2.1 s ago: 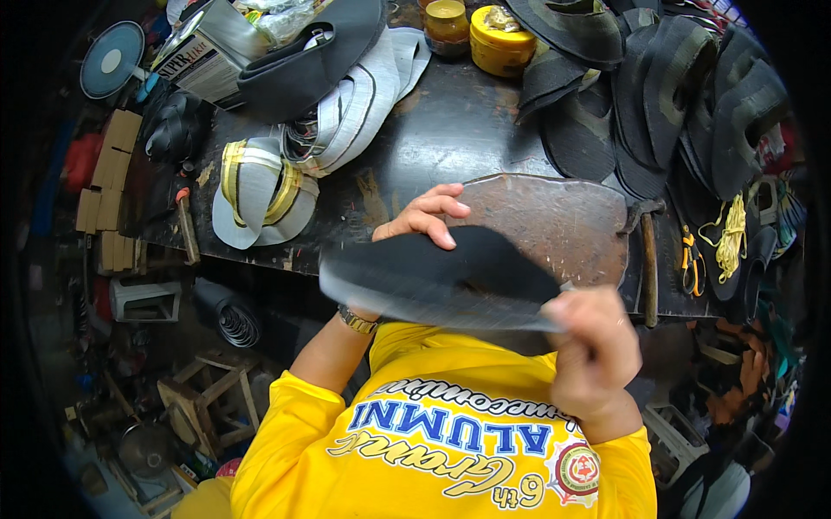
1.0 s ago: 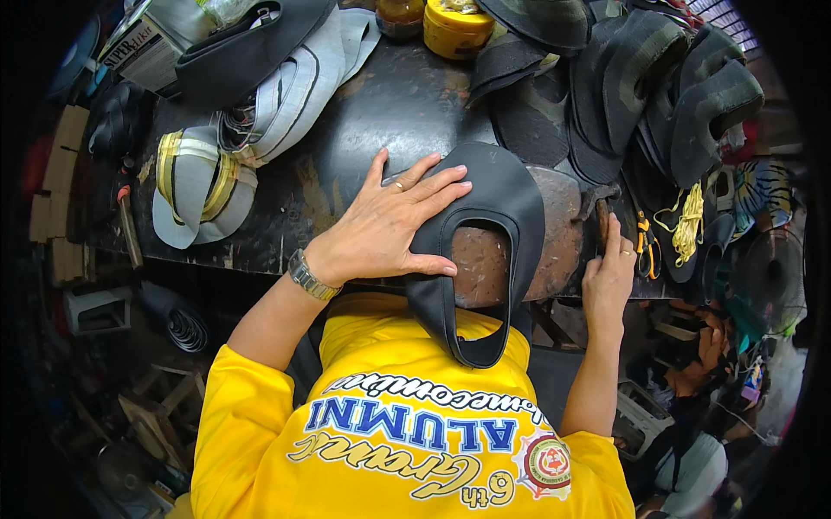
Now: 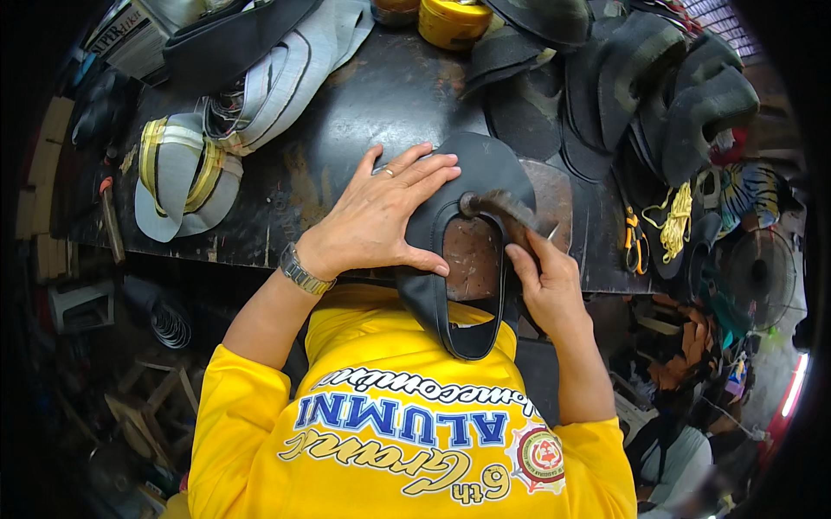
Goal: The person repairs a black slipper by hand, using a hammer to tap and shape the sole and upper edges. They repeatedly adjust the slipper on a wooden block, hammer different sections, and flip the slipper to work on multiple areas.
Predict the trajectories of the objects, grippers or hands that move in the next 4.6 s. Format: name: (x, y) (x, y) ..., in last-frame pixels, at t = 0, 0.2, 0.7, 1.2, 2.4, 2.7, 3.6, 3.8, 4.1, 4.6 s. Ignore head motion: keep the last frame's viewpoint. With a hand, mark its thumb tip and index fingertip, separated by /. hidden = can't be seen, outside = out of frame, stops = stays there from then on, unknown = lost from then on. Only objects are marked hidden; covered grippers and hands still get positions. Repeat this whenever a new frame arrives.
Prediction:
black leather slipper upper: (473, 205) (471, 209) (466, 201) (472, 201) (464, 180) (470, 188) (529, 132) (491, 127) (458, 138) (483, 172)
wooden-handled hammer: (513, 223) (562, 220) (546, 206) (568, 296) (565, 241) (581, 208) (592, 220) (582, 193) (621, 273) (518, 284)
left hand: (441, 276)/(456, 168) (440, 277)/(454, 171) (483, 359)/(501, 315) (476, 347)/(494, 314) (460, 328)/(476, 268) (441, 295)/(422, 188) (521, 138)/(504, 106) (475, 117)/(463, 93) (448, 148)/(420, 125) (474, 193)/(450, 166)
right hand: (519, 250)/(523, 209) (539, 259)/(545, 231) (546, 237)/(555, 202) (539, 313)/(550, 280) (558, 270)/(572, 238) (530, 248)/(547, 230) (537, 212)/(571, 198) (548, 229)/(566, 199) (585, 313)/(624, 259) (489, 305)/(497, 257)

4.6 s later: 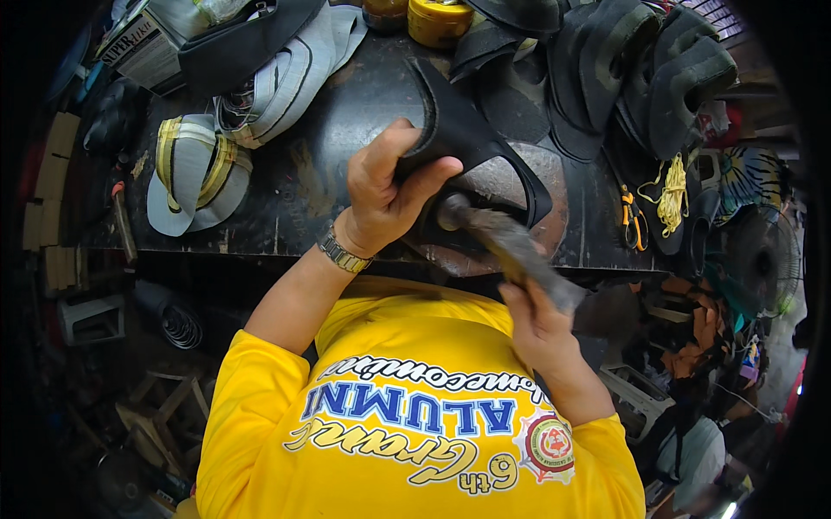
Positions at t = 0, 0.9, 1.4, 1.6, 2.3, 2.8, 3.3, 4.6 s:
black leather slipper upper: (467, 143) (525, 121) (553, 157) (547, 164) (450, 180) (606, 162) (694, 229) (411, 176)
wooden-handled hammer: (513, 249) (542, 241) (552, 236) (542, 240) (603, 229) stops
stack of black leather slipper uppers: (699, 234) (699, 234) (699, 234) (699, 234) (699, 234) (699, 234) (699, 234) (419, 190)
left hand: (463, 166)/(438, 142) (527, 144)/(530, 119) (557, 156)/(561, 137) (550, 148)/(555, 127) (411, 144)/(426, 142) (427, 142)/(472, 109) (450, 237)/(465, 220) (344, 151)/(378, 141)
right hand: (490, 279)/(492, 229) (522, 278)/(531, 234) (546, 271)/(559, 232) (534, 270)/(543, 237) (537, 267)/(557, 230) (641, 282)/(650, 269) (678, 260)/(681, 259) (472, 320)/(477, 301)

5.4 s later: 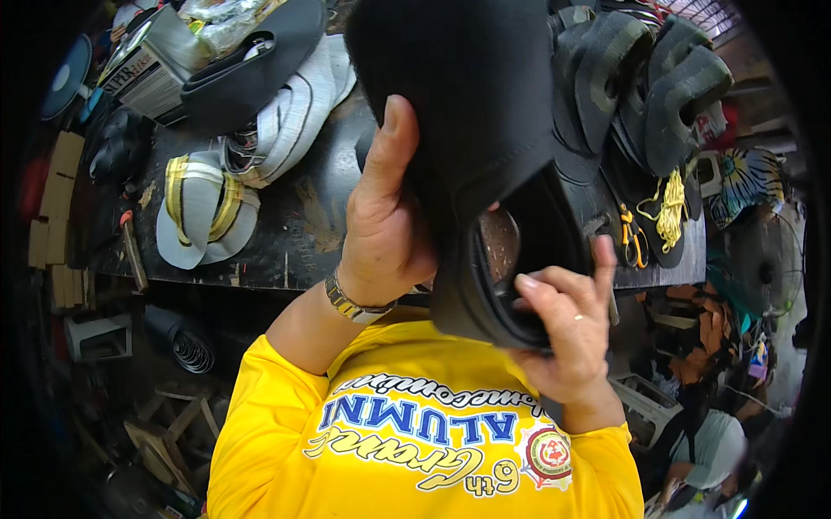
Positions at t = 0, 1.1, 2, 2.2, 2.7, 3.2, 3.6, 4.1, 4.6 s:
black leather slipper upper: (480, 169) (440, 172) (419, 196) (422, 201) (429, 200) (422, 195) (446, 196) (771, 250) (694, 225)
stack of black leather slipper uppers: (491, 214) (444, 190) (423, 208) (425, 214) (431, 216) (425, 208) (472, 212) (765, 247) (693, 225)
left hand: (352, 116)/(434, 91) (390, 163)/(393, 135) (378, 150)/(380, 137) (366, 162)/(390, 146) (398, 152)/(407, 147) (397, 157)/(391, 160) (374, 165)/(370, 145) (389, 184)/(393, 164) (428, 222)/(427, 205)
right hand: (495, 337)/(506, 284) (504, 282)/(509, 265) (450, 314)/(452, 284) (451, 326)/(452, 289) (471, 194)/(472, 185) (450, 324)/(463, 294) (446, 315)/(455, 291) (718, 276)/(730, 278) (694, 238)/(706, 238)

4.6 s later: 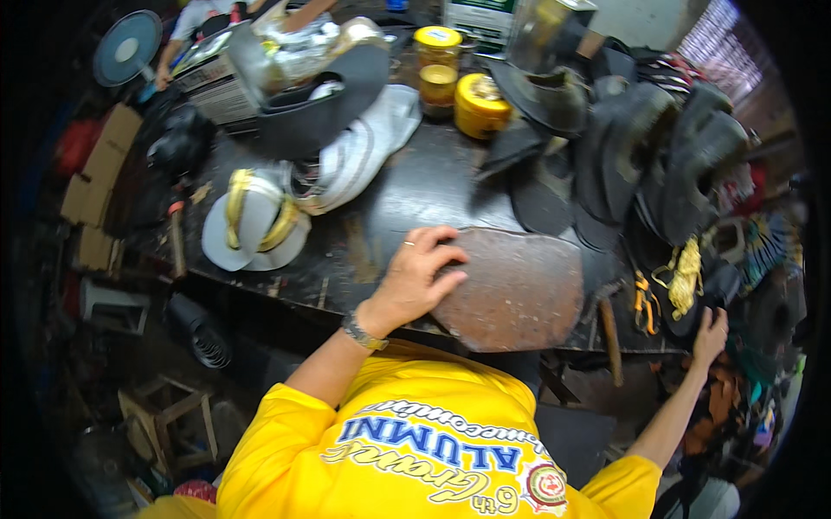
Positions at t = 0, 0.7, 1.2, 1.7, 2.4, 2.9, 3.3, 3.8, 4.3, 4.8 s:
slipper upper with grey lining and yellow glued edge: (251, 214) (251, 214) (217, 197) (242, 264) (506, 307) (516, 281) (512, 284) (497, 319) (511, 328) (511, 328)
left hand: (457, 276)/(458, 261) (247, 161)/(244, 145) (206, 193)/(201, 183) (170, 275)/(157, 279) (466, 268)/(479, 235) (428, 233)/(455, 244) (439, 237)/(458, 234) (465, 299)/(474, 274) (499, 304)/(498, 292) (496, 304)/(505, 298)
right hand: (707, 308)/(720, 308) (421, 299)/(410, 280) (424, 302)/(414, 281) (463, 291)/(444, 224) (578, 301)/(550, 286) (609, 270)/(585, 259) (604, 268)/(617, 257) (527, 286)/(524, 276) (529, 307)/(521, 291) (532, 305)/(528, 299)

